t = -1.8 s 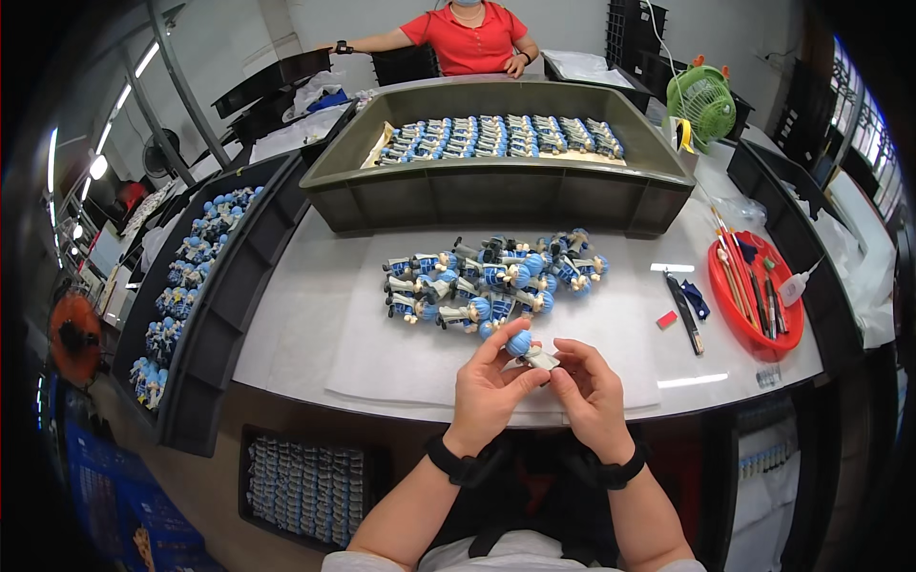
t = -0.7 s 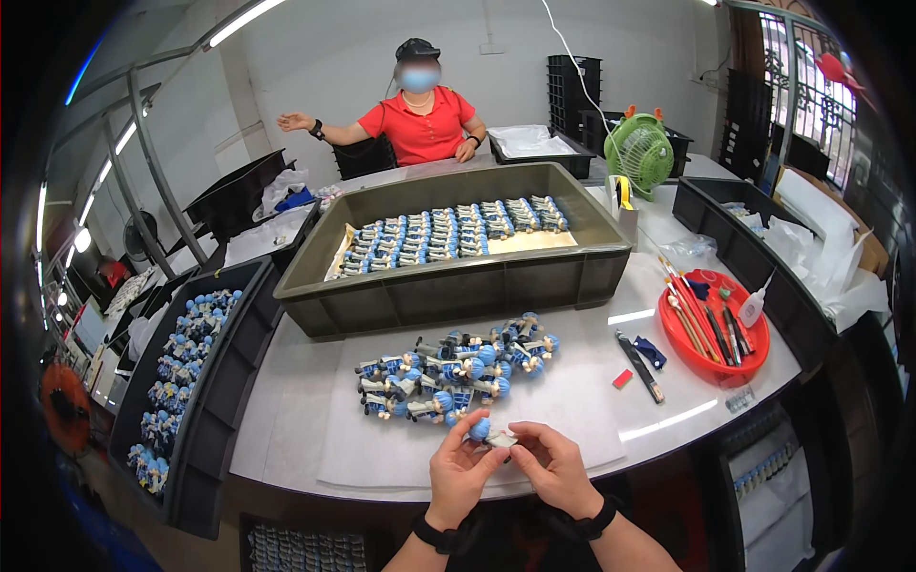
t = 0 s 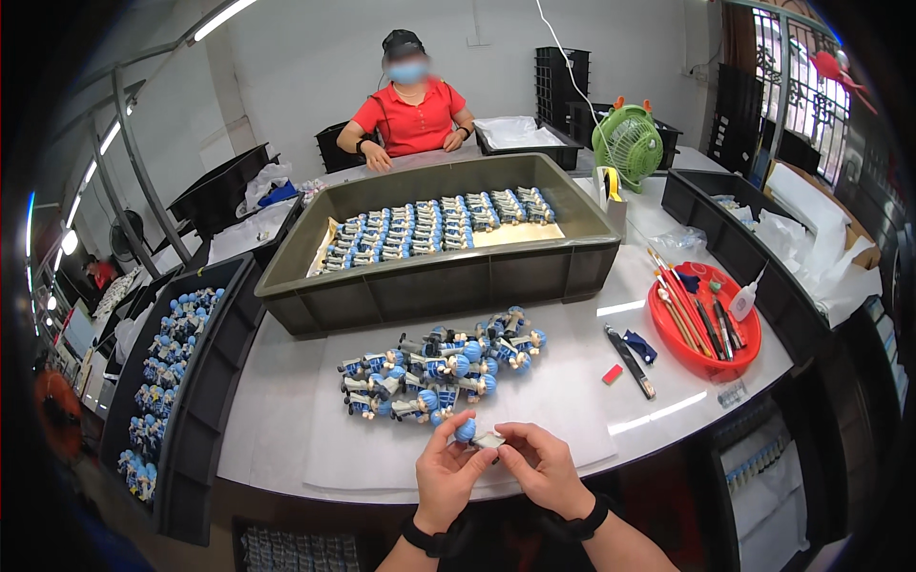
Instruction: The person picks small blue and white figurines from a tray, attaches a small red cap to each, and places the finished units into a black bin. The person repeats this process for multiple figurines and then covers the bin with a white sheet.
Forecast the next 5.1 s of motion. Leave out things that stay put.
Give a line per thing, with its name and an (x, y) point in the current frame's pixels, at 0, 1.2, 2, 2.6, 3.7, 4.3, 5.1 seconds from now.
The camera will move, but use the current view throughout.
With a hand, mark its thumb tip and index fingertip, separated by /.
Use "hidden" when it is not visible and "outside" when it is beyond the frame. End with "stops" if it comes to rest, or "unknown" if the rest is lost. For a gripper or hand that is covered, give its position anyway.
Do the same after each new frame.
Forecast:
blue-haired figurine: (478, 435) (517, 448) (522, 443) (520, 452) (521, 450) stops
small red and gray block: (611, 375) (613, 376) (538, 426) (523, 433) (515, 429) (538, 414) (592, 384)
left hand: (494, 454)/(470, 413) (509, 461)/(502, 433) (523, 467)/(514, 440) (524, 467)/(517, 446) (526, 469)/(518, 447) (524, 469)/(516, 446) (513, 469)/(514, 442)
right hand: (503, 451)/(499, 432) (621, 394)/(616, 377) (546, 434)/(545, 419) (534, 436)/(534, 425) (533, 430)/(550, 429) (560, 414)/(575, 410) (560, 434)/(556, 420)

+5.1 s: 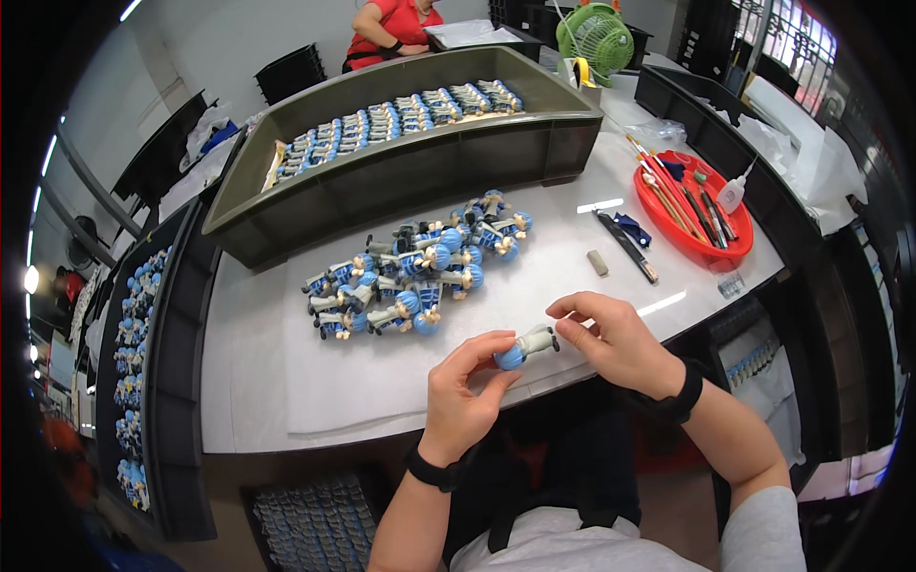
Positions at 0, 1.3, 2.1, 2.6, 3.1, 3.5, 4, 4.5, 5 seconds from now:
blue-haired figurine: (527, 347) (523, 349) (511, 355) (530, 350) (504, 351) (527, 353) (545, 366) (759, 440) (733, 451)
left hand: (514, 375)/(511, 343) (505, 380)/(512, 349) (501, 384)/(507, 351) (509, 377)/(516, 347) (496, 381)/(500, 350) (503, 383)/(509, 349) (478, 378)/(478, 341) (468, 364)/(476, 340) (472, 367)/(476, 342)
right hand: (562, 328)/(555, 312) (561, 334)/(558, 320) (431, 518)/(391, 513) (461, 558)/(411, 567) (468, 570)/outside (601, 397)/(558, 389) (570, 360)/(553, 364) (761, 444)/(767, 438) (731, 459)/(734, 454)

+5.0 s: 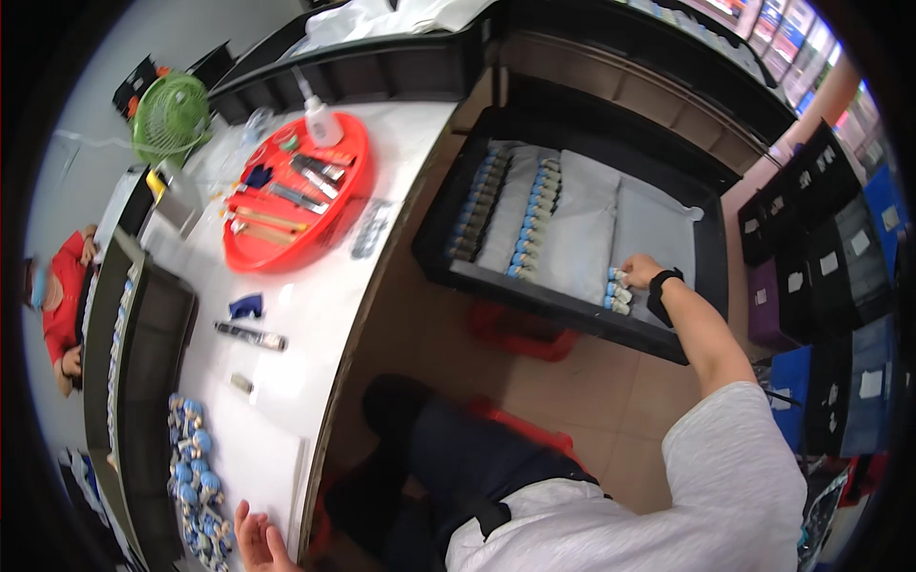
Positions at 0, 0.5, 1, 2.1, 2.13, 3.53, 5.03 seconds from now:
blue-haired figurine: hidden hidden hidden (229, 550) (230, 552) (232, 558) (253, 528)
left hand: (270, 529)/(253, 514) (289, 514)/(268, 504) (283, 544)/(265, 538) (228, 535)/(223, 517) (230, 537)/(224, 518) (248, 537)/(229, 524) (252, 550)/(228, 537)
right hand: (623, 284)/(622, 275) (636, 251)/(639, 238) (290, 467)/(279, 459) (261, 530)/(235, 510) (260, 530)/(235, 509) (275, 538)/(229, 502) (253, 536)/(231, 521)

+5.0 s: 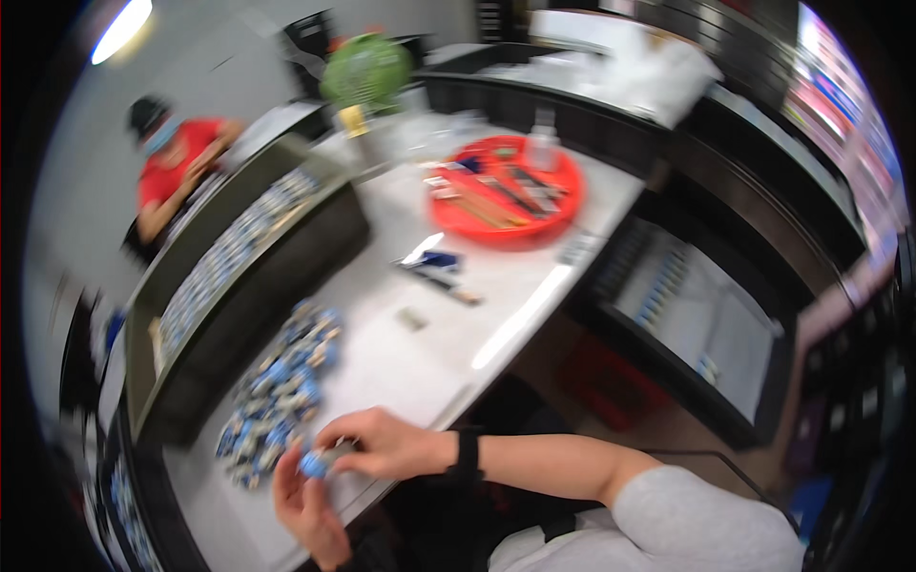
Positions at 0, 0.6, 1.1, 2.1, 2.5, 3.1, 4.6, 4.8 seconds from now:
blue-haired figurine: (326, 458) (725, 330) (705, 358) (724, 358) (736, 357) hidden hidden hidden
blue-haired figurine: hidden hidden hidden hidden hidden (338, 445) (342, 473) (341, 473)
left hand: (310, 479)/(287, 455) (296, 476)/(289, 456) (301, 477)/(292, 461) (288, 452)/(267, 451) (300, 432)/(271, 422) (330, 465)/(304, 444) (331, 472)/(320, 448) (333, 472)/(321, 448)
right hand: (340, 463)/(322, 439) (723, 340)/(723, 331) (709, 365)/(705, 356) (344, 457)/(328, 441) (346, 453)/(334, 441) (353, 445)/(341, 429) (380, 481)/(347, 436) (379, 483)/(345, 436)

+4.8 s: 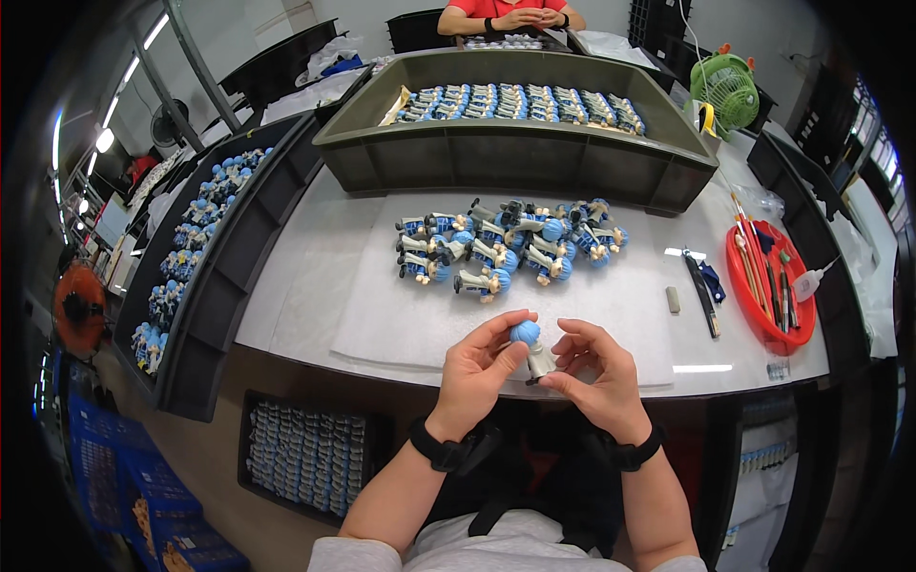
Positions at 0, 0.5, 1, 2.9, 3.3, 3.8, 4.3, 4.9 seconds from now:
right hand: (542, 384)/(559, 325) (540, 391)/(561, 326) (534, 391)/(554, 327) (743, 520)/(754, 512) (750, 422)/(753, 408) (587, 348)/(590, 330) (618, 359)/(627, 336) (644, 357)/(652, 347)

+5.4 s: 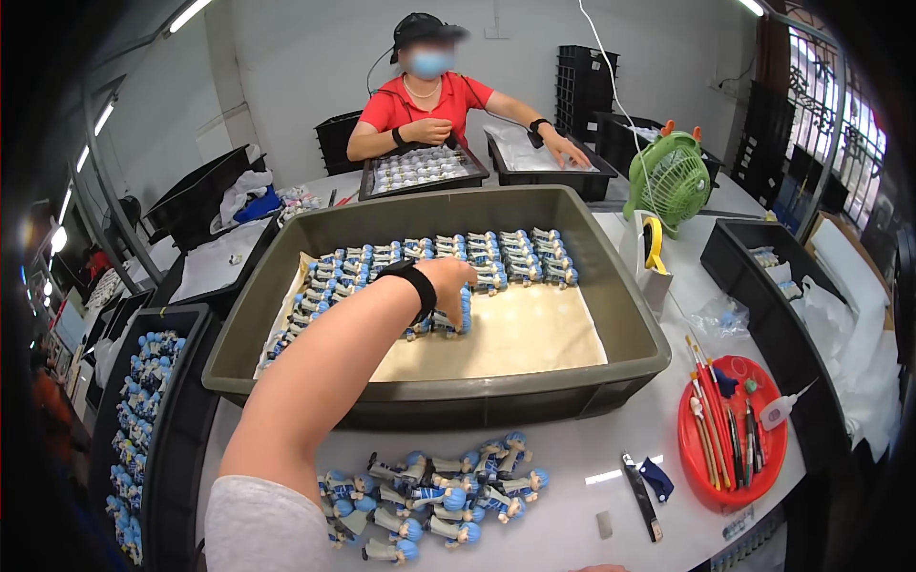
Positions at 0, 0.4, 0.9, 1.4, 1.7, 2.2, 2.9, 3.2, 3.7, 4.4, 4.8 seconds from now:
bunch of blue-haired figurines: (452, 317) (456, 310) (475, 276) (372, 508) (383, 514) (381, 518) (381, 518) (381, 518) hidden hidden hidden
bunch of blue-haired figurines: (409, 320) (409, 320) (409, 320) (409, 320) (409, 320) (409, 320) (421, 314) (417, 291) (407, 503) (465, 494) hidden
left hand: (454, 326)/(470, 284) (443, 348)/(472, 303) (451, 309)/(486, 251) (367, 527)/(392, 476) (390, 539)/(405, 459) (373, 340)/(380, 294) (414, 343)/(436, 305) (416, 322)/(436, 291) (383, 519)/(427, 494) (448, 532)/(502, 474) (439, 540)/(515, 483)

